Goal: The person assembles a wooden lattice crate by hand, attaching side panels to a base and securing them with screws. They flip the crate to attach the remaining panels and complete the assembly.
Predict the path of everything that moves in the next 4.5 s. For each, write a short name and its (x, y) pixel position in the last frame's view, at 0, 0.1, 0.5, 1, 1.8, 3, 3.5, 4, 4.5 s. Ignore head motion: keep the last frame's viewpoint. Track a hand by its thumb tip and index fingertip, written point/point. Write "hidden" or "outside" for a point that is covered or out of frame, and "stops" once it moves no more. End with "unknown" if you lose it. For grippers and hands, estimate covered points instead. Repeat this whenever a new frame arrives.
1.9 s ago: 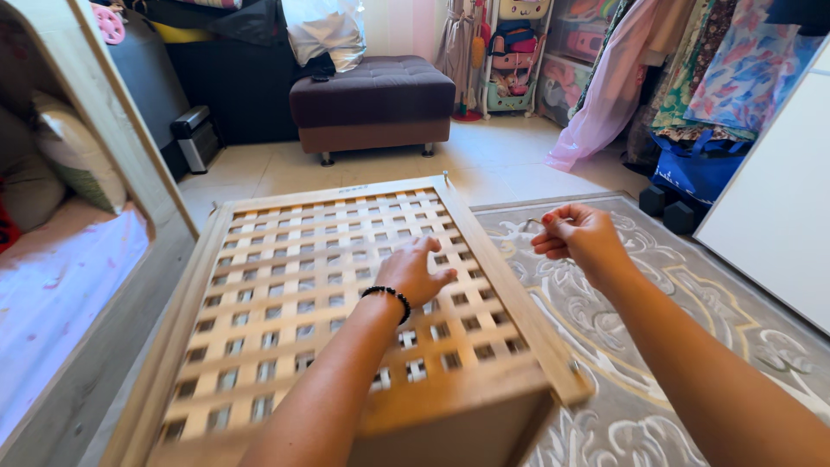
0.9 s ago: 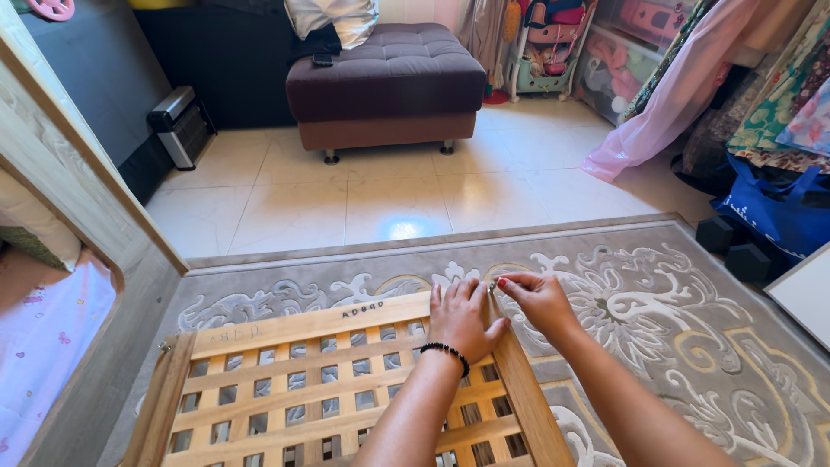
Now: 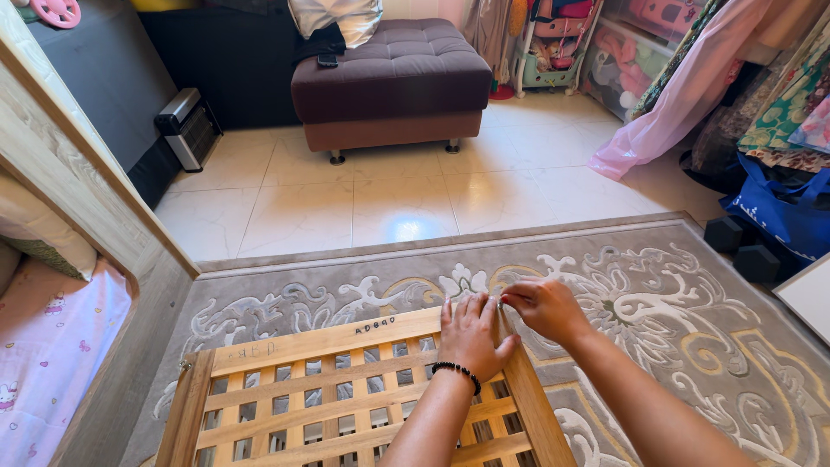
small metal hex key: (501, 300) (500, 299) hidden hidden (509, 305) hidden (524, 307) stops
left hand: (516, 339)/(491, 296) (515, 339)/(491, 295) (508, 341)/(488, 301) (503, 359)/(461, 302) (500, 351)/(453, 296) (505, 356)/(458, 302) stops
right hand: (503, 296)/(505, 295) (503, 297)/(504, 296) (496, 305)/(502, 294) (509, 338)/(509, 333) (517, 334)/(523, 327) (474, 286)/(484, 282) (547, 323)/(553, 331) (488, 276)/(491, 278) (541, 326)/(547, 324)

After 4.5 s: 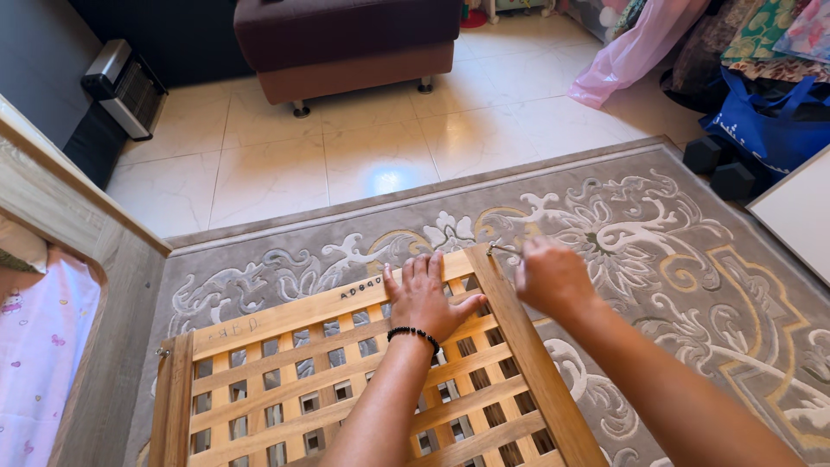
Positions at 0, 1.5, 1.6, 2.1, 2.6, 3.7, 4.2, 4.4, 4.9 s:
small metal hex key: (506, 249) (463, 244) (471, 242) (504, 237) (501, 255) (503, 239) (494, 249) hidden hidden
left hand: (487, 297)/(434, 249) (484, 297)/(433, 248) (485, 296)/(435, 248) (491, 295)/(439, 247) (491, 296)/(439, 249) (491, 296)/(439, 249) (489, 294)/(437, 247) (490, 294)/(439, 248) (451, 291)/(406, 251)
right hand: (524, 264)/(530, 261) (485, 283)/(488, 265) (467, 269)/(471, 251) (510, 216)/(512, 220) (515, 284)/(523, 271) (502, 248)/(511, 233) (493, 247)/(523, 264) (494, 246)/(516, 265) (504, 246)/(518, 246)

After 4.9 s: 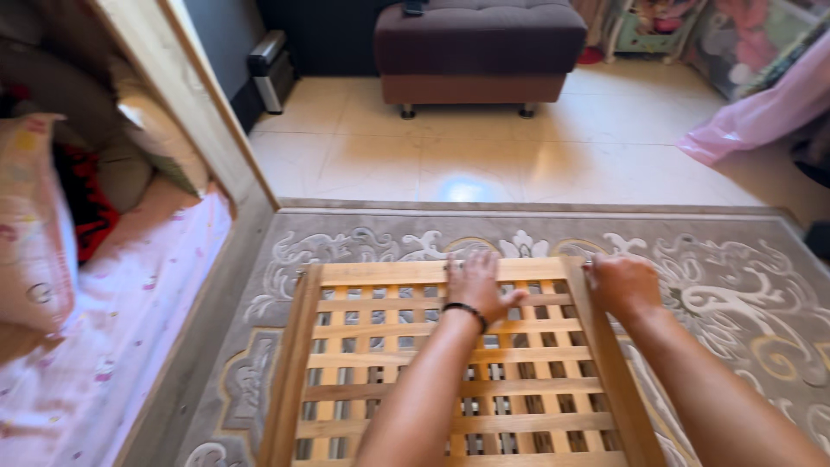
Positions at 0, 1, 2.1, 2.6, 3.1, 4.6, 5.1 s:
small metal hex key: hidden hidden hidden hidden hidden (339, 252) (325, 272)
left hand: (529, 292)/(493, 249) (347, 278)/(333, 265) (341, 279)/(331, 265) (345, 284)/(339, 266) (348, 298)/(343, 277) (337, 286)/(335, 279) (334, 285)/(333, 278)
right hand: (585, 266)/(599, 270) (376, 263)/(375, 258) (331, 281)/(331, 269) (334, 279)/(328, 272) (325, 272)/(327, 273) (324, 237)/(332, 238) (345, 296)/(341, 287)

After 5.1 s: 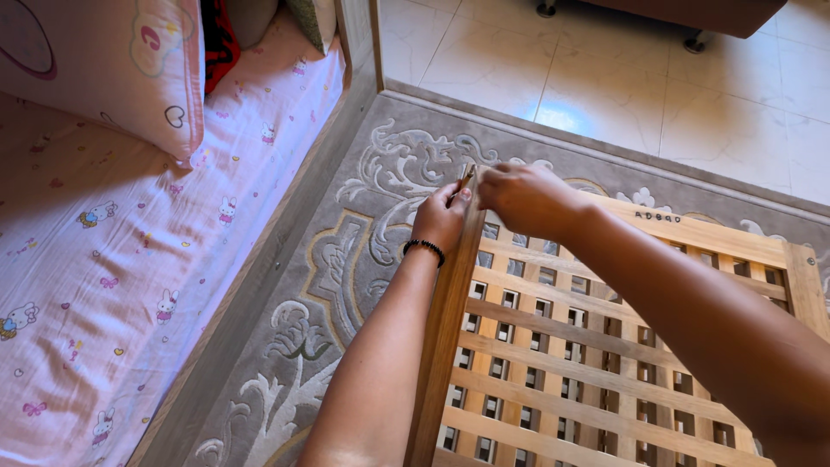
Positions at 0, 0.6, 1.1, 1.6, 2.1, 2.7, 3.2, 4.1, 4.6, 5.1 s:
small metal hex key: (472, 173) (479, 158) (469, 174) (473, 161) (490, 176) (482, 170) (475, 165) (471, 176) stops
left hand: (466, 190)/(459, 183) (468, 194)/(462, 185) (462, 196)/(461, 182) (464, 193)/(459, 186) (464, 193)/(460, 187) (461, 195)/(460, 200) (462, 191)/(457, 185) (463, 193)/(459, 189) (449, 214)/(455, 224) (486, 192)/(469, 178)
right hand: (489, 205)/(484, 194) (480, 129)/(486, 134) (467, 206)/(473, 203) (482, 129)/(480, 136) (505, 191)/(514, 189) (440, 180)/(453, 171) (496, 143)/(494, 144) (485, 202)/(470, 184) (446, 162)/(450, 161) (466, 138)/(479, 132)

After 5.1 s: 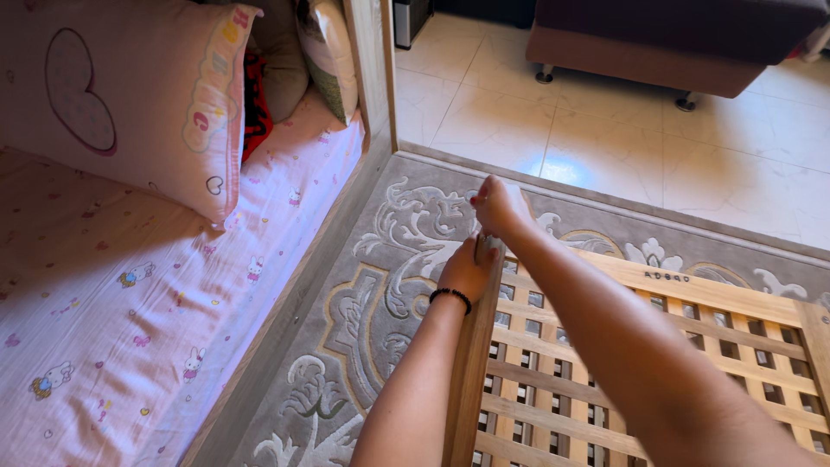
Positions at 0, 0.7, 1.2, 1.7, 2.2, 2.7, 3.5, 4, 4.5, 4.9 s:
small metal hex key: (479, 239) (477, 231) hidden hidden hidden (766, 298) (754, 302) (747, 308) (801, 391) outside
left hand: (494, 251)/(478, 236) (485, 248)/(467, 231) (485, 247)/(468, 232) (479, 246)/(465, 231) (485, 246)/(466, 221) (620, 292)/(603, 256) (709, 323)/(697, 283) (709, 324)/(698, 283) (709, 322)/(700, 282) (754, 375)/(729, 312)
right hand: (474, 202)/(485, 195) (479, 232)/(482, 216) (481, 244)/(497, 235) (485, 238)/(489, 234) (553, 203)/(557, 202) (780, 296)/(779, 293) (761, 299)/(756, 301) (754, 304)/(756, 306) (772, 294)/(773, 297) (824, 360)/(826, 360)

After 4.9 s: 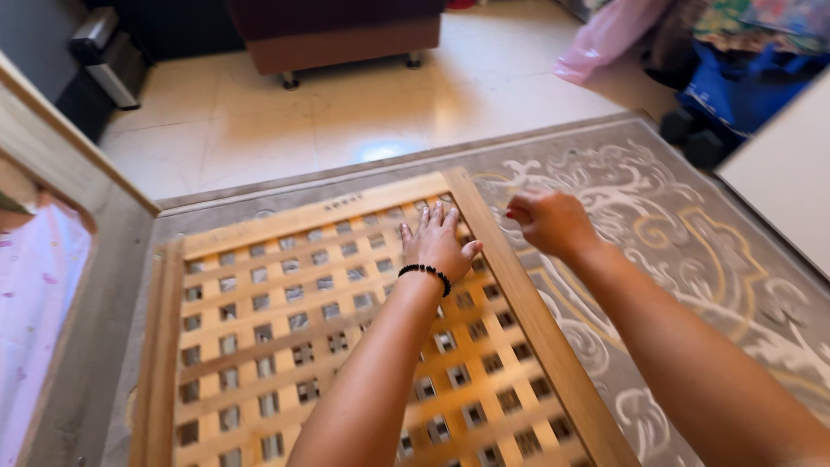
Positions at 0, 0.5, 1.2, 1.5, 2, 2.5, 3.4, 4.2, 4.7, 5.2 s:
small metal hex key: (550, 292) (629, 396) (631, 420) (625, 413) (620, 410) (639, 426) (615, 369) (660, 449) (638, 390) (622, 349)
left hand: (479, 247)/(452, 208) (605, 408)/(586, 333) (610, 429)/(593, 360) (616, 435)/(596, 363) (614, 432)/(594, 361) (605, 448)/(585, 356) (599, 454)/(547, 338) (606, 457)/(552, 343) (589, 457)/(545, 339) (560, 466)/(521, 344)
right hand: (507, 211)/(511, 210) (638, 401)/(634, 387) (640, 424)/(639, 412) (640, 412)/(635, 407) (621, 414)/(626, 401) outside/(639, 437) (594, 339)/(606, 330) outside (564, 410)/(598, 389) (623, 323)/(621, 321)

